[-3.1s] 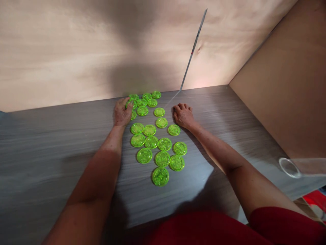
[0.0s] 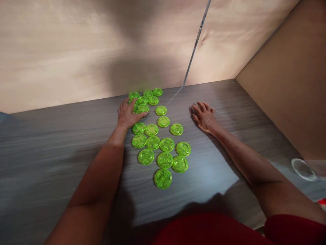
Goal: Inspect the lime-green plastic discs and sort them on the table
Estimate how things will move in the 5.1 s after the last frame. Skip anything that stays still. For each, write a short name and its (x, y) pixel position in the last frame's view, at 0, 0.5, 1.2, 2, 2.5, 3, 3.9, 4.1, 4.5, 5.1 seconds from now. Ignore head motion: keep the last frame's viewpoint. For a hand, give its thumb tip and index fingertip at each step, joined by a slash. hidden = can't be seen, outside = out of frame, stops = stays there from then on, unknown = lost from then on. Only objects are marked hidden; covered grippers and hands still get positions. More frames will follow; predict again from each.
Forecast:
lime-green plastic disc: (143, 109) (144, 109) (144, 109) (144, 109) (143, 108) (136, 105) stops
lime-green plastic disc: hidden hidden hidden hidden hidden (129, 106) (122, 100) stops
left hand: (147, 112)/(137, 101) (148, 111)/(137, 102) (145, 114)/(137, 100) (145, 114)/(137, 100) (145, 113)/(136, 99) (138, 109)/(126, 101) (133, 109)/(132, 108) stops

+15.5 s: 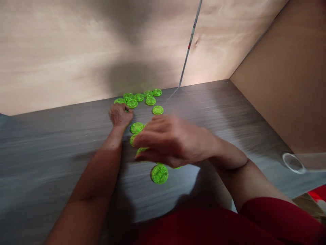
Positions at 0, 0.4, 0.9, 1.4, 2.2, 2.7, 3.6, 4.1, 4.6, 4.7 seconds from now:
lime-green plastic disc: (160, 174) (161, 170) (162, 168) (163, 166) stops
lime-green plastic disc: hidden (176, 156) (176, 157) (176, 142) stops
lime-green plastic disc: (144, 154) (144, 154) (144, 153) hidden hidden hidden hidden (151, 129) stops
lime-green plastic disc: (179, 145) (179, 145) (179, 145) (182, 136) (185, 129) stops
lime-green plastic disc: (163, 142) (163, 142) (163, 142) (166, 136) hidden hidden hidden hidden hidden hidden
lime-green plastic disc: (150, 141) (150, 141) (150, 141) (155, 136) hidden hidden hidden hidden hidden hidden
lime-green plastic disc: (134, 140) (134, 140) (134, 140) hidden hidden hidden hidden (143, 120) stops
lime-green plastic disc: (137, 128) (137, 128) (137, 128) (138, 123) (138, 111) stops
lime-green plastic disc: (173, 127) (173, 127) (173, 127) (174, 126) (178, 121) stops
lime-green plastic disc: (160, 120) (160, 120) (160, 120) (160, 120) (168, 115) stops
left hand: (129, 110)/(129, 110) (129, 110)/(130, 110) (129, 110)/(130, 110) (128, 110)/(129, 110) (128, 110)/(129, 111) (128, 110)/(129, 111) (127, 109)/(129, 110) (128, 107)/(128, 105) (137, 110)/(136, 109) (136, 110)/(135, 109)
right hand: (133, 158)/(136, 154) (127, 191)/(120, 182) (124, 187)/(121, 173) (129, 155)/(130, 145) (139, 133)/(136, 122) (137, 133)/(135, 121) (137, 132)/(135, 119) (143, 120)/(141, 112) (154, 119)/(148, 115) (156, 118)/(149, 115)

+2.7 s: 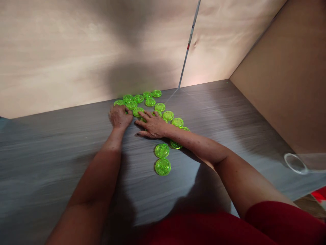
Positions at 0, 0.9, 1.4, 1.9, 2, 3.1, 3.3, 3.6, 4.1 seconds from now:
lime-green plastic disc: (163, 167) (163, 167) (163, 167) (163, 167) (163, 167) (160, 166) (159, 167) (144, 186) (136, 207)
lime-green plastic disc: (162, 150) (162, 150) (162, 150) (162, 150) (162, 150) (162, 150) (162, 150) (162, 150) (149, 168)
left hand: (127, 111)/(129, 112) (127, 111)/(129, 111) (127, 108)/(128, 106) (137, 112)/(135, 111) (136, 111)/(135, 111) (139, 113)/(139, 115) (149, 134)/(151, 134) (153, 150)/(158, 142) (150, 147)/(158, 142)
right hand: (137, 134)/(135, 123) (136, 134)/(135, 121) (143, 121)/(141, 113) (154, 120)/(148, 116) (156, 120)/(149, 116) (170, 178)/(162, 168) (162, 181)/(155, 170) (157, 183)/(147, 177) (165, 167)/(153, 163)

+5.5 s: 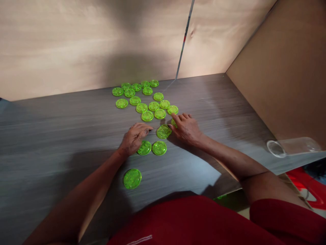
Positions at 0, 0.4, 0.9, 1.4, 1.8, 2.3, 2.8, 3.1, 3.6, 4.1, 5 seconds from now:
lime-green plastic disc: (147, 116) (147, 116) (147, 116) (140, 125) (129, 150) stops
lime-green plastic disc: (174, 123) (175, 141) stops
lime-green plastic disc: (164, 132) (150, 135) stops
lime-green plastic disc: (160, 114) (160, 114) (158, 114) (162, 137) stops
lime-green plastic disc: (142, 108) (142, 108) (142, 108) (142, 108) (136, 113) (125, 136) stops
lime-green plastic disc: (135, 101) (135, 101) (135, 101) (135, 101) (135, 101) (135, 101) (135, 101) (135, 101) (134, 100) (140, 113) (143, 113)
lime-green plastic disc: (154, 106) (154, 106) (154, 106) (154, 106) (154, 106) (145, 116) (137, 122) stops
lime-green plastic disc: (173, 110) (172, 110) (170, 129) stops
lime-green plastic disc: (122, 103) (122, 103) (122, 103) (122, 103) (122, 103) (122, 103) (122, 103) (122, 103) (122, 103) (120, 102) (128, 119)
left hand: (148, 129)/(153, 132) (149, 130)/(154, 132) (146, 127)/(151, 128) (121, 102)/(126, 108) (125, 98)/(128, 105) (125, 99)/(129, 105) (125, 99)/(129, 104) (124, 98)/(128, 104) (118, 99)/(125, 104) (108, 99)/(114, 101) (113, 103)/(113, 95)
right hand: (168, 125)/(168, 118) (170, 115)/(167, 106) (156, 114)/(153, 109) (134, 118)/(132, 118) (132, 115)/(129, 111) (140, 107)/(140, 103) (149, 97)/(152, 101) (156, 97)/(154, 92) (134, 102)/(130, 97) (120, 104)/(114, 98) (119, 90)/(118, 88)

